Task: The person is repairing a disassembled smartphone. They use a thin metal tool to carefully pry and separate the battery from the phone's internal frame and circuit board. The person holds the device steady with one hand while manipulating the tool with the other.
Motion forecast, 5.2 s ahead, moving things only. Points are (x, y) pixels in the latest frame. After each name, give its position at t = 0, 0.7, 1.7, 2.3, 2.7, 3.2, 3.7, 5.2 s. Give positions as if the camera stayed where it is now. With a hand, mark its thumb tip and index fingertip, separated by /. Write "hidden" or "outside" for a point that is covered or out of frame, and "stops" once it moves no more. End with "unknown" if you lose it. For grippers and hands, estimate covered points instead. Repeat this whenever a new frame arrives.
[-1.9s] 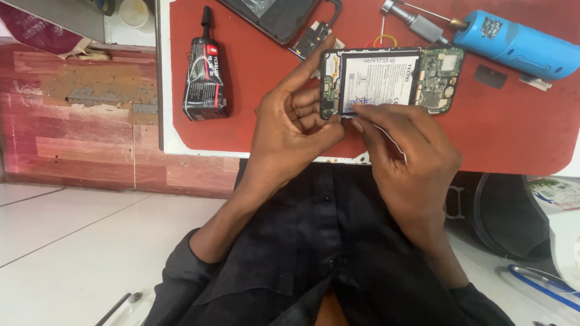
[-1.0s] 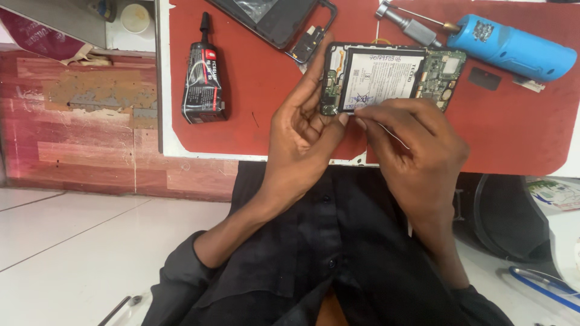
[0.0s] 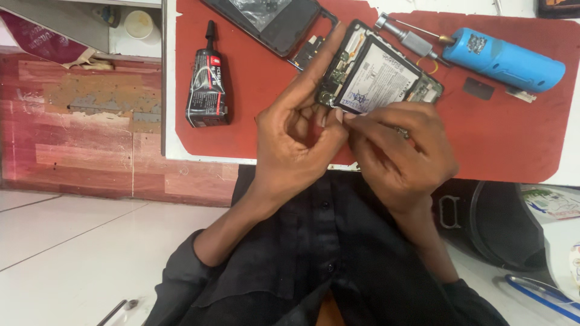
opened smartphone with exposed battery: (379, 80) (382, 82) (374, 115) (369, 117) (370, 116) (366, 117) stops
left hand: (343, 117)/(329, 37) (335, 122)/(326, 57) (322, 94)/(326, 43) (324, 93)/(327, 49) (325, 89)/(327, 39) (322, 95)/(322, 43) (324, 95)/(322, 44) (324, 107)/(320, 43)
right hand: (350, 121)/(357, 115) (346, 122)/(355, 118) (379, 126)/(410, 74) (371, 132)/(407, 85) (371, 131)/(405, 84) (369, 132)/(403, 82) (364, 131)/(398, 82) (366, 127)/(396, 79)

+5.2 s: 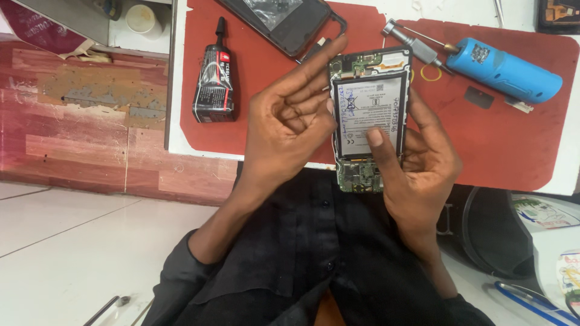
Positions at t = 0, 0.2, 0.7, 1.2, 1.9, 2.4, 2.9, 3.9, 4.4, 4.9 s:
left hand: (332, 109)/(331, 45) (325, 113)/(328, 50) (328, 100)/(327, 48) (329, 99)/(326, 47) (330, 98)/(328, 46) (326, 102)/(328, 43) (328, 101)/(328, 43) stops
right hand: (373, 130)/(403, 85) (373, 131)/(404, 86) (374, 131)/(403, 86) (373, 130)/(402, 85) (372, 129)/(401, 84) (372, 130)/(401, 83) (370, 128)/(401, 83) (359, 125)/(397, 79) (359, 124)/(398, 78) (356, 125)/(398, 73)

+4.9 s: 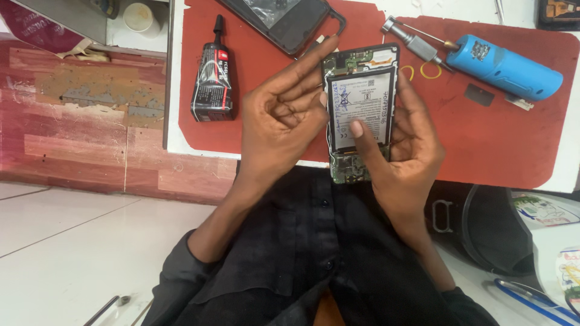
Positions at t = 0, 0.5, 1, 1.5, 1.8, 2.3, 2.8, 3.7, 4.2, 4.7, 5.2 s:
left hand: (330, 98)/(326, 37) (324, 106)/(319, 43) (323, 101)/(321, 40) (322, 99)/(321, 43) (322, 100)/(320, 44) (323, 103)/(321, 45) (325, 102)/(322, 45) (323, 105)/(321, 44) (324, 100)/(320, 44) (322, 103)/(321, 44) (323, 110)/(320, 44)
right hand: (356, 123)/(398, 71) (317, 150)/(360, 89) (326, 142)/(342, 118) (332, 126)/(343, 115) stops

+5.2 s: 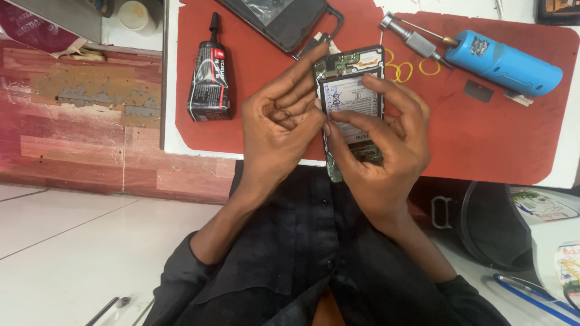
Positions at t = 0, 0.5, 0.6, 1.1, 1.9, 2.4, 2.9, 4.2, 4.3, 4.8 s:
left hand: (319, 109)/(315, 42) (322, 101)/(318, 47) (323, 99)/(319, 45) (315, 101)/(318, 53) (316, 105)/(318, 61) (311, 99)/(318, 54) (318, 102)/(321, 53) (313, 102)/(317, 54) stops
right hand: (328, 126)/(337, 113) (330, 126)/(338, 114) (330, 126)/(338, 114) (330, 127)/(338, 116) (330, 128)/(336, 119) (329, 127)/(336, 118) (330, 126)/(337, 119) (328, 128)/(336, 118) (328, 128)/(335, 119) (318, 141)/(331, 121)

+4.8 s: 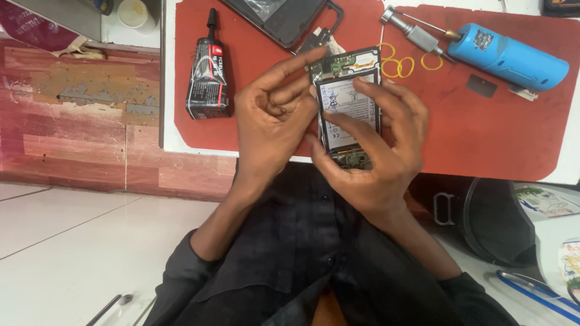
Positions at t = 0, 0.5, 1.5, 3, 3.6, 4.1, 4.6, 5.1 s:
left hand: (312, 97)/(318, 49) (316, 98)/(321, 45) (320, 114)/(321, 47) (312, 111)/(320, 47) (317, 116)/(323, 52) (323, 114)/(326, 54) (313, 112)/(324, 47) (318, 109)/(328, 46)
right hand: (318, 139)/(330, 119) (324, 134)/(327, 122) (319, 142)/(328, 126) (320, 139)/(329, 126) (322, 140)/(331, 129) (321, 140)/(331, 129) (317, 141)/(331, 128) (325, 170)/(342, 145)

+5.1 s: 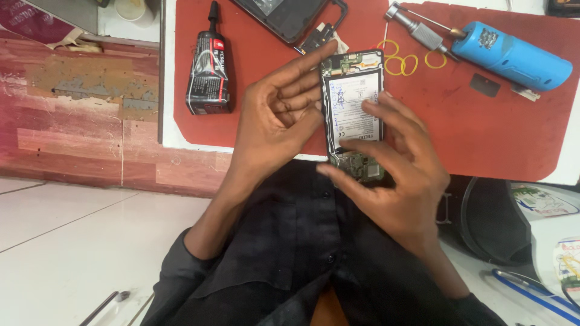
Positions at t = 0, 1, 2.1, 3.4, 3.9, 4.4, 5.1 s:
left hand: (320, 107)/(330, 44) (320, 107)/(333, 51) (318, 119)/(334, 51) (319, 95)/(334, 44) (325, 100)/(333, 46) (330, 98)/(333, 49) (331, 110)/(335, 49)
right hand: (326, 169)/(343, 145) (332, 173)/(338, 158) (320, 174)/(332, 144) (328, 166)/(336, 153) (328, 169)/(335, 154) (353, 159)/(364, 153) (339, 160)/(351, 149)

